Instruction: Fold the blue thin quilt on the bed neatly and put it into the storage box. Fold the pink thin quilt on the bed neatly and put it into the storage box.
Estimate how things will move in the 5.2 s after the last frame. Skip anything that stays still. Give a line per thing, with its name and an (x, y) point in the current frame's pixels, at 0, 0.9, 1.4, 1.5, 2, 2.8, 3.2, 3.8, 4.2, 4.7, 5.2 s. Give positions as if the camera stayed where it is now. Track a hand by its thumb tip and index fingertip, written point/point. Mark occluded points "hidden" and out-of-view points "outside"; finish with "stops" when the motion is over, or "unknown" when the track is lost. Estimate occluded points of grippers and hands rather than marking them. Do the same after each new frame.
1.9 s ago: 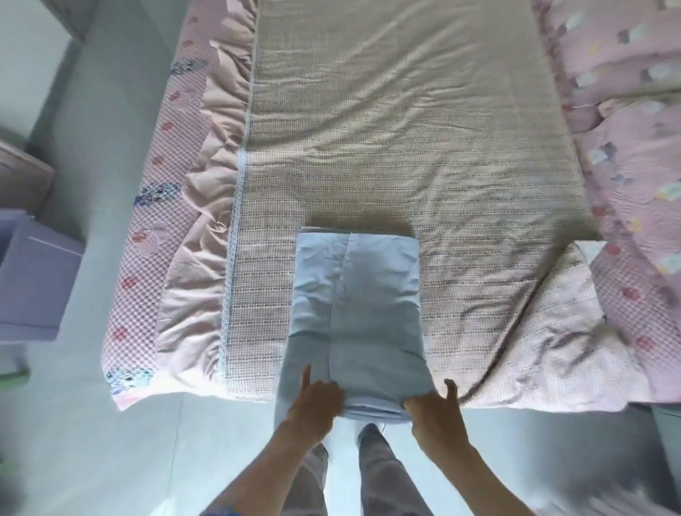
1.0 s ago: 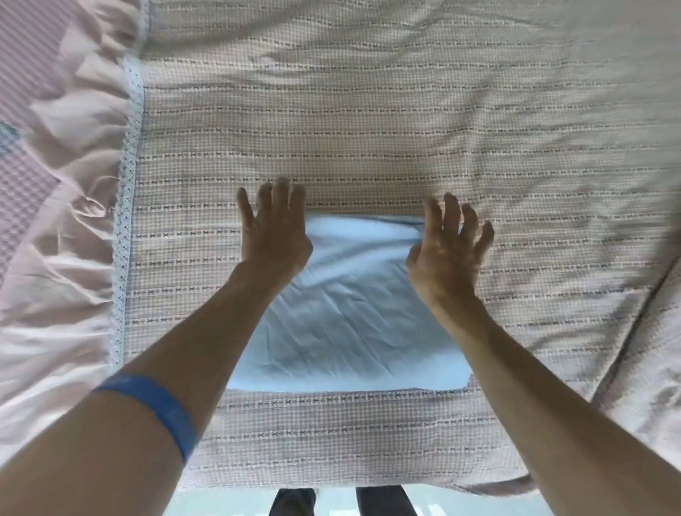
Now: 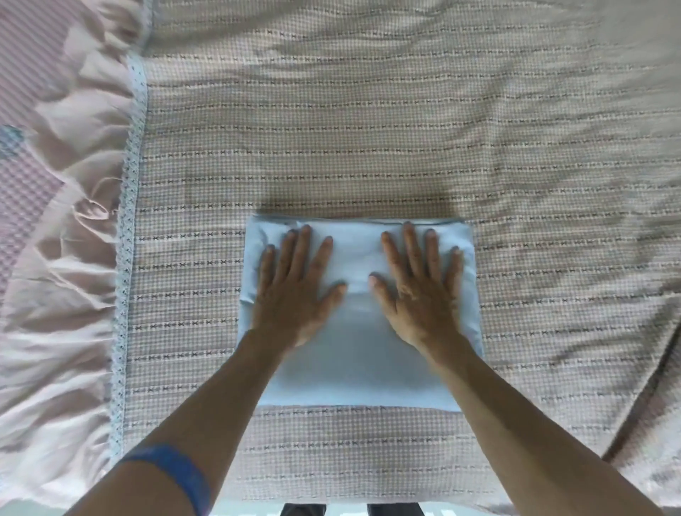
light blue thin quilt: (360, 314) (322, 355) hidden hidden hidden outside outside outside stops
left hand: (341, 285)/(326, 240) (160, 414)/(136, 316) unknown
right hand: (376, 276)/(392, 236) (441, 344)/(434, 284) unknown

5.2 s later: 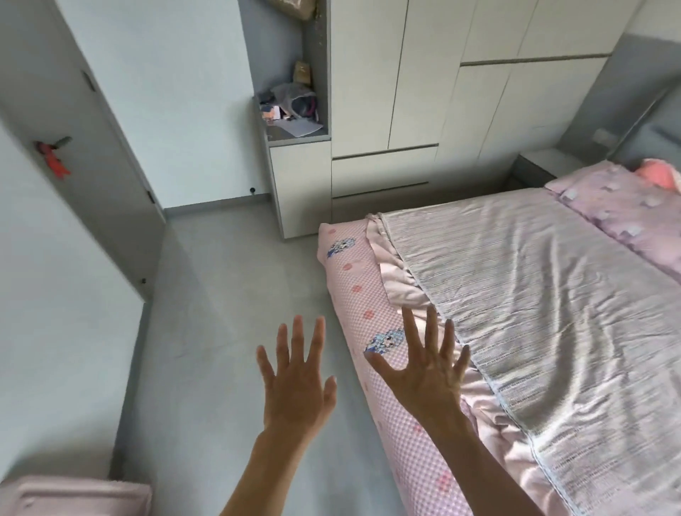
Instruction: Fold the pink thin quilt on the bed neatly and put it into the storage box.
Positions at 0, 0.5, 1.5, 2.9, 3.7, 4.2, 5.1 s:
pink striped thin quilt: (553, 319) (553, 319) (553, 319) (553, 319) (481, 244) (504, 354) (504, 354)
left hand: (335, 389)/(318, 324) (342, 250)/(335, 211) (357, 145)/(370, 129) (466, 176)/(486, 173) (422, 217)/(426, 227) (424, 219)/(431, 227) (478, 205)/(490, 212)
right hand: (368, 354)/(408, 307) (370, 224)/(401, 207) (385, 127)/(411, 127) (452, 172)/(445, 185) (389, 225)/(384, 223) (408, 218)/(412, 227) (480, 197)/(492, 204)

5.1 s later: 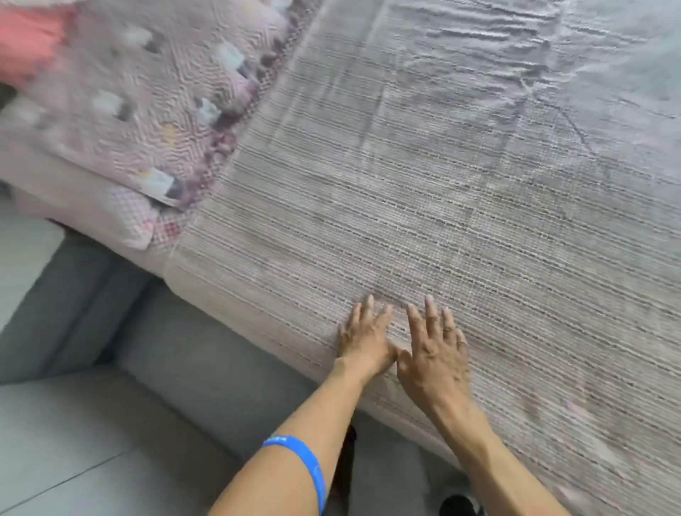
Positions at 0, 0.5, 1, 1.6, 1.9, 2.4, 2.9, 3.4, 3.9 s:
pink striped thin quilt: (479, 202) (479, 202) (319, 179) (389, 181) (510, 212) (578, 270) (654, 329) (674, 355) outside
left hand: (383, 340)/(376, 299) (187, 258)/(168, 241) (180, 261)/(173, 264) (305, 354)/(314, 350) (404, 451)/(417, 438) outside outside outside outside
right hand: (392, 343)/(401, 295) (243, 283)/(243, 255) (244, 282)/(243, 254) (354, 213)/(356, 231) (483, 269)/(479, 294) (628, 339)/(628, 355) outside outside outside

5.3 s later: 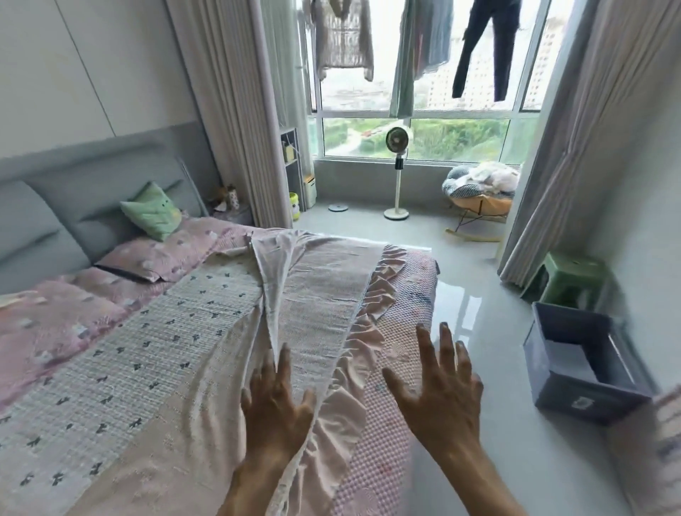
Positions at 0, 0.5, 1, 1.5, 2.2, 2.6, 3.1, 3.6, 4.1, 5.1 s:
pink striped thin quilt: (255, 356) (255, 356) (255, 356) (255, 356) (255, 356) (255, 356) (255, 356) (255, 356) (255, 356) (321, 243)
left hand: (315, 387)/(286, 342) (446, 322)/(403, 285) (446, 234)/(414, 221) (445, 187)/(423, 183) (406, 169)/(392, 167) (394, 161)/(383, 159) (349, 168)/(340, 167) (309, 192)/(297, 190) (290, 238)/(280, 241) (296, 223)/(301, 227)
right hand: (385, 370)/(421, 322) (520, 328)/(545, 284) (483, 234)/(489, 204) (464, 187)/(465, 171) (420, 172)/(414, 164) (405, 162)/(397, 158) (357, 165)/(347, 162) (307, 183)/(295, 182) (270, 230)/(258, 229) (304, 223)/(302, 221)

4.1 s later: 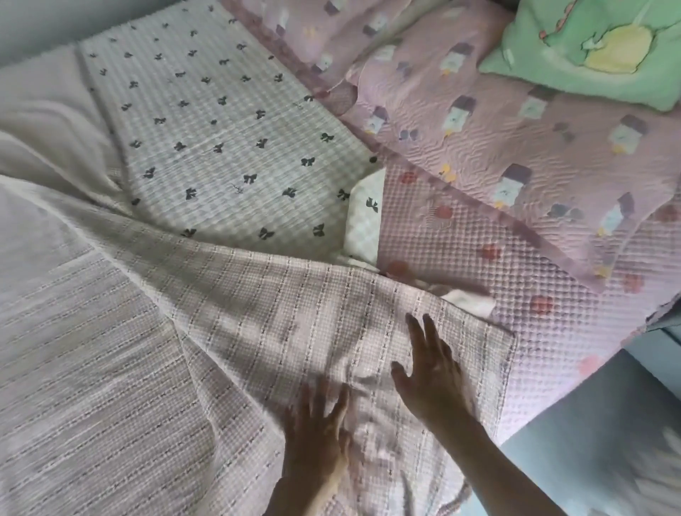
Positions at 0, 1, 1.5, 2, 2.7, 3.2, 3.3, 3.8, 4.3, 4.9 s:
pink striped thin quilt: (181, 362) (40, 449) (43, 492) (45, 512) (66, 458) (41, 458) (34, 455) (6, 473) (37, 488) (37, 488)
left hand: (353, 436)/(346, 381) (226, 452)/(234, 483) outside outside outside outside outside outside outside outside
right hand: (392, 353)/(411, 303) outside outside outside outside outside outside outside outside outside/(232, 515)

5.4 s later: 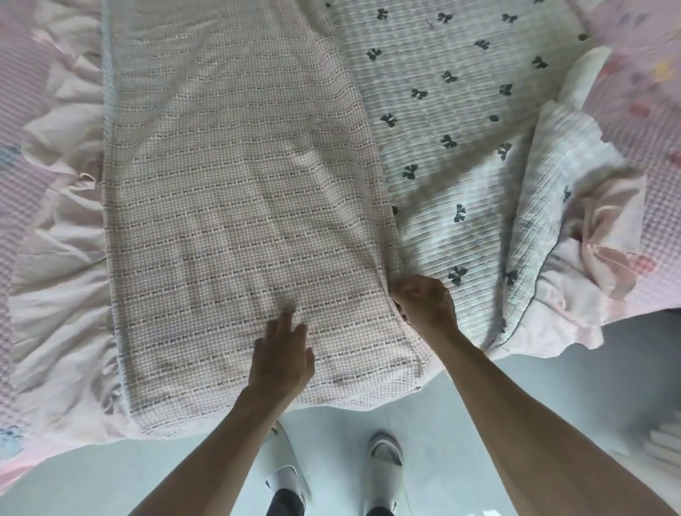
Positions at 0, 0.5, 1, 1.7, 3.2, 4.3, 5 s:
pink striped thin quilt: (250, 202) (248, 201) (249, 210) (248, 216) (254, 185) (258, 209) (256, 234)
left hand: (311, 350)/(306, 321) (323, 346)/(318, 312) (294, 379)/(294, 357) (345, 353)/(341, 321) (347, 330)/(341, 313) (371, 301)/(349, 272) (371, 346)/(355, 307)
right hand: (390, 288)/(395, 293) (429, 284)/(421, 283) (401, 301)/(405, 288) (398, 294)/(403, 304) (407, 262)/(409, 255) (399, 241)/(411, 245) (413, 330)/(423, 332)

